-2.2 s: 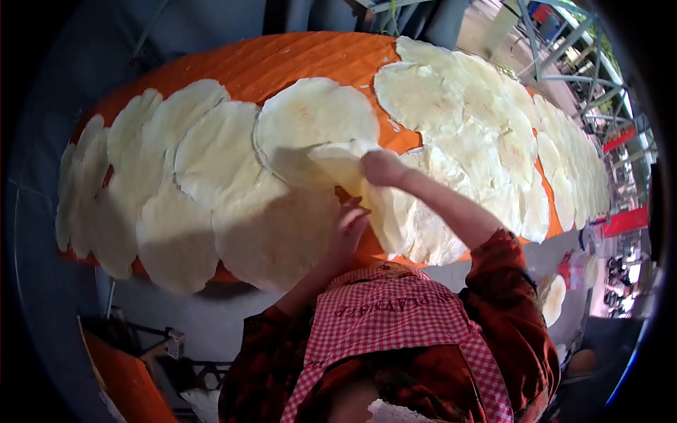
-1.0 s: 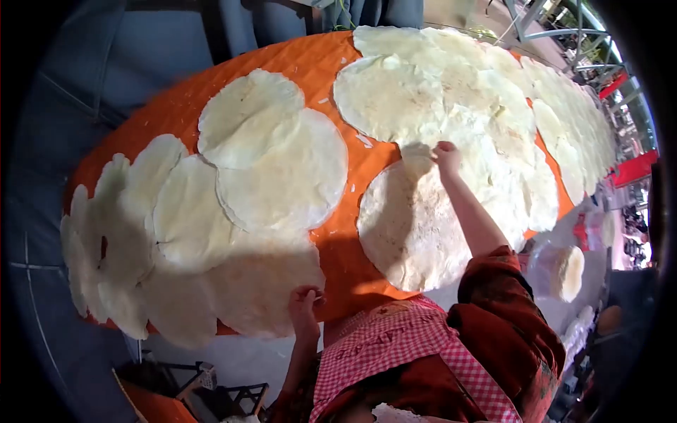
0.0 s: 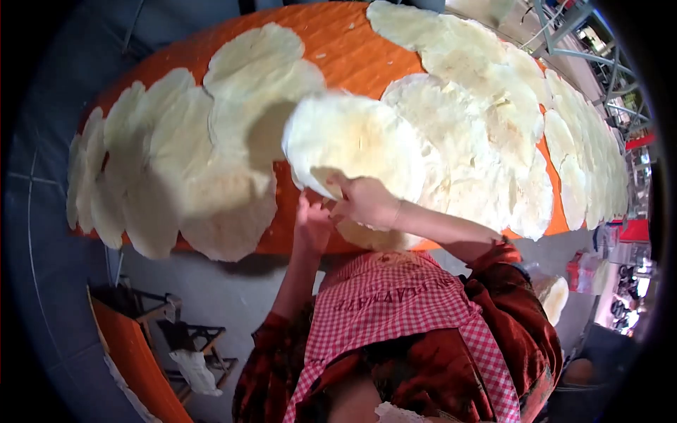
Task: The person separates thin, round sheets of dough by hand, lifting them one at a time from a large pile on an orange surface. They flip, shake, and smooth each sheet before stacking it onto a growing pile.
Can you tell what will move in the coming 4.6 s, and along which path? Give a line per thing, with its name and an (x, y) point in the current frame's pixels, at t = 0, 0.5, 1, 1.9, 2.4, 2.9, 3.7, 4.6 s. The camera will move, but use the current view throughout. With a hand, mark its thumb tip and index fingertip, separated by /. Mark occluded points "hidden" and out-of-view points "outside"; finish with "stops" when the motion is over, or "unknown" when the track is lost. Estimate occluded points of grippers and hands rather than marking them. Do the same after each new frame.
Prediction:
thin round dough sheet: (354, 146) (353, 168) (360, 166) (355, 180) (356, 163) (342, 60) (342, 71) (342, 71)
thin round dough sheet: (391, 209) (391, 209) (391, 209) (391, 209) (391, 209) (391, 209) (382, 118) (359, 187)
left hand: (301, 195)/(314, 181) (300, 196)/(315, 185) (306, 183)/(321, 178) (311, 199)/(312, 196) (293, 192)/(314, 190) (304, 225)/(308, 222) (312, 206)/(329, 197) (317, 211)/(319, 201)
right hand: (338, 206)/(335, 181) (306, 205)/(321, 180) (318, 194)/(324, 182) (464, 83)/(467, 88) (343, 175)/(340, 167) (419, 62)/(423, 66) (400, 176)/(402, 166) (335, 192)/(336, 190)

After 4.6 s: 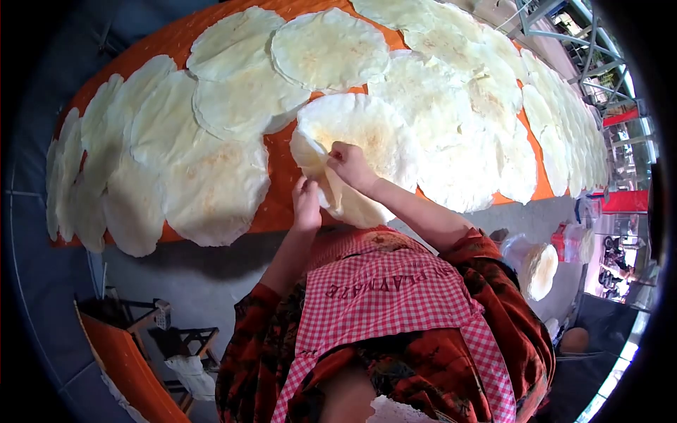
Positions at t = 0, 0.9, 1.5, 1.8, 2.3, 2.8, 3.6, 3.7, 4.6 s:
thin round dough sheet: (354, 153) (341, 151) (312, 147) (224, 102) (291, 143) stops
thin round dough sheet: (421, 95) (421, 95) (421, 95) (421, 95) (421, 95) (441, 98) (458, 100) (448, 94) (435, 119)
left hand: (314, 179)/(315, 170) (316, 182)/(317, 177) (301, 193)/(302, 175) (216, 204)/(229, 184) (268, 200)/(264, 192) (268, 202)/(260, 193) (352, 243)/(345, 241) (366, 235)/(357, 231) (387, 154)/(379, 143)
right hand: (334, 156)/(335, 155) (321, 183)/(325, 170) (288, 111)/(293, 106) (333, 42)/(328, 44) (351, 139)/(361, 123) (395, 127)/(402, 120) (474, 95)/(459, 99) (462, 80)/(456, 79) (387, 148)/(390, 142)

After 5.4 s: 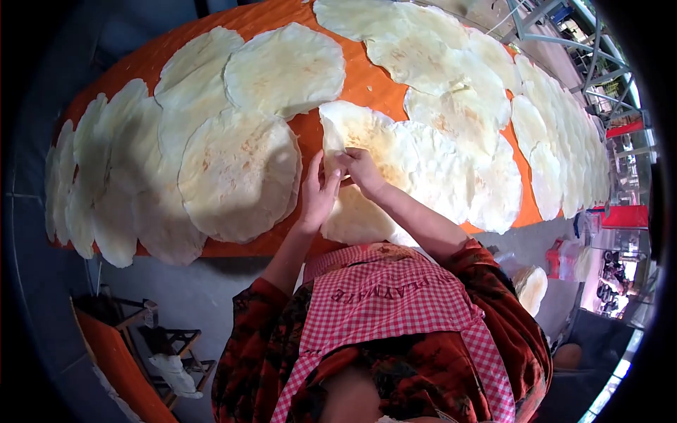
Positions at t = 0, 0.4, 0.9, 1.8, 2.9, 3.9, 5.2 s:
thin round dough sheet: (365, 153) (390, 162) (380, 172) (350, 197) (264, 183) (288, 181) (271, 172)
left hand: (339, 171)/(324, 154) (343, 175)/(333, 163) (304, 171)/(307, 173) (275, 184)/(279, 187) (220, 222)/(235, 204) (238, 224)/(252, 210) (205, 187)/(194, 172)
right hand: (338, 153)/(333, 162) (345, 162)/(339, 171) (364, 165)/(356, 171) (492, 109)/(488, 108) (356, 102)/(353, 91) (340, 140)/(348, 129) (340, 128)/(337, 121)

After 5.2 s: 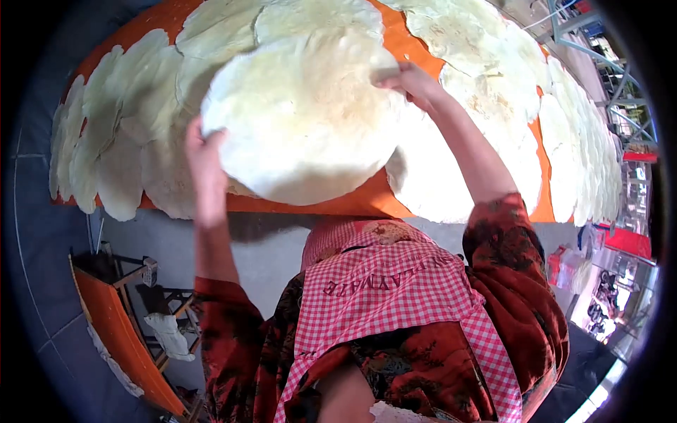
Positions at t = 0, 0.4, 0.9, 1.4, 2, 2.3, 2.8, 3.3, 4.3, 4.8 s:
thin round dough sheet: (304, 118) (338, 139) stops
thin round dough sheet: (442, 164) (442, 164) (437, 159) (508, 106) (452, 163) (457, 163) (442, 158) (435, 160) (394, 154) (426, 145)
left hand: (224, 129)/(214, 113) (277, 108)/(272, 98) (384, 196)/(382, 182) (420, 201)/(418, 190) (422, 175)/(435, 168) (449, 177)/(448, 167) (408, 163)/(406, 161) (421, 165)/(416, 159) (382, 169)/(375, 159) (465, 203)/(464, 180)
right hand: (380, 85)/(376, 78) (395, 214)/(395, 221) (475, 210)/(472, 209) (568, 185)/(566, 163) (447, 192)/(453, 167) (453, 188)/(459, 169) (553, 156)/(551, 153) (539, 149)/(537, 138) (582, 115)/(581, 106) (456, 159)/(461, 147)

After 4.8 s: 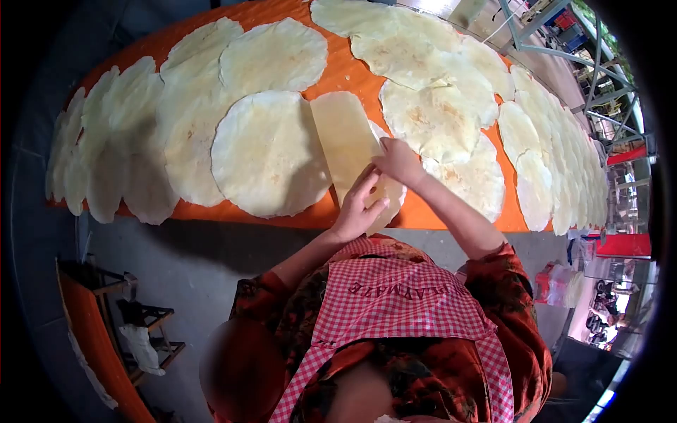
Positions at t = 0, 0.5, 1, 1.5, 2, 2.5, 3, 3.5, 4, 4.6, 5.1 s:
thin round dough sheet: (358, 153) (372, 118) (311, 76) (321, 79) stops
thin round dough sheet: (429, 119) (429, 119) (429, 119) (416, 126) (465, 52) (402, 128) (388, 138) (391, 139) (395, 106) (354, 176) (343, 171)
left hand: (383, 196)/(379, 174) (271, 202)/(261, 194) (250, 197)/(244, 192) (316, 176)/(312, 171) (359, 146)/(359, 142) (366, 143)/(384, 142) (366, 151)/(366, 151) (370, 154)/(369, 154) (339, 128)/(341, 125) (297, 177)/(286, 170) (369, 189)/(362, 177)
right hand: (373, 157)/(382, 147) (435, 82)/(430, 74) (376, 83)/(379, 83) (469, 137)/(470, 143) (495, 89)/(493, 80) (386, 159)/(397, 138) (428, 125)/(422, 127) (489, 98)/(489, 97) (433, 124)/(430, 119) (453, 155)/(456, 153) (512, 191)/(509, 188)

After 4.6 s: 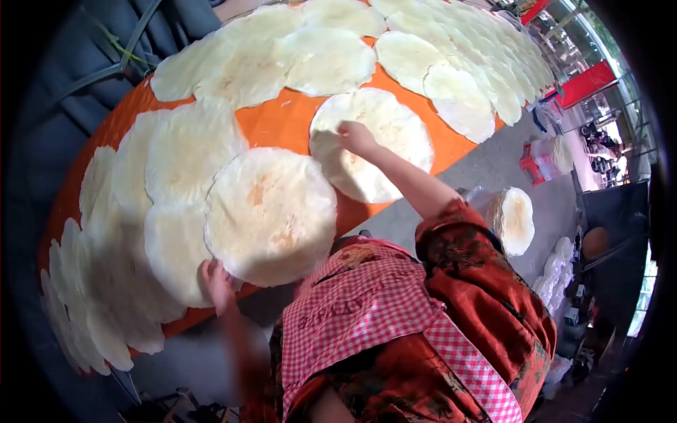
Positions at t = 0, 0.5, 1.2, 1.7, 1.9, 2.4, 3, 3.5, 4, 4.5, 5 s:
thin round dough sheet: (371, 145) (391, 136) (362, 153) (348, 156) (348, 161) (346, 167) (333, 136) (272, 138) (277, 144) (263, 144) (263, 144)
thin round dough sheet: (243, 74) (243, 74) (243, 74) (243, 74) (243, 74) (243, 74) (243, 74) (243, 74) (243, 74) (245, 69) (250, 14)
left hand: (216, 262)/(208, 258) (268, 242)/(255, 235) (319, 187)/(333, 174) (316, 189)/(323, 179) (323, 190)/(320, 185) (314, 198)/(311, 198) (313, 184)/(317, 179) (277, 238)/(274, 221) (246, 209)/(233, 203) (303, 245)/(290, 247) (285, 198)/(276, 194)
right hand: (340, 139)/(343, 133) (427, 128)/(424, 126) (354, 204)/(350, 178) (345, 189)/(338, 170) (353, 161)/(351, 160) (424, 29)/(422, 29) (363, 144)/(357, 139) (344, 64)/(337, 46) (317, 91)/(311, 89) (291, 62)/(292, 64) outside

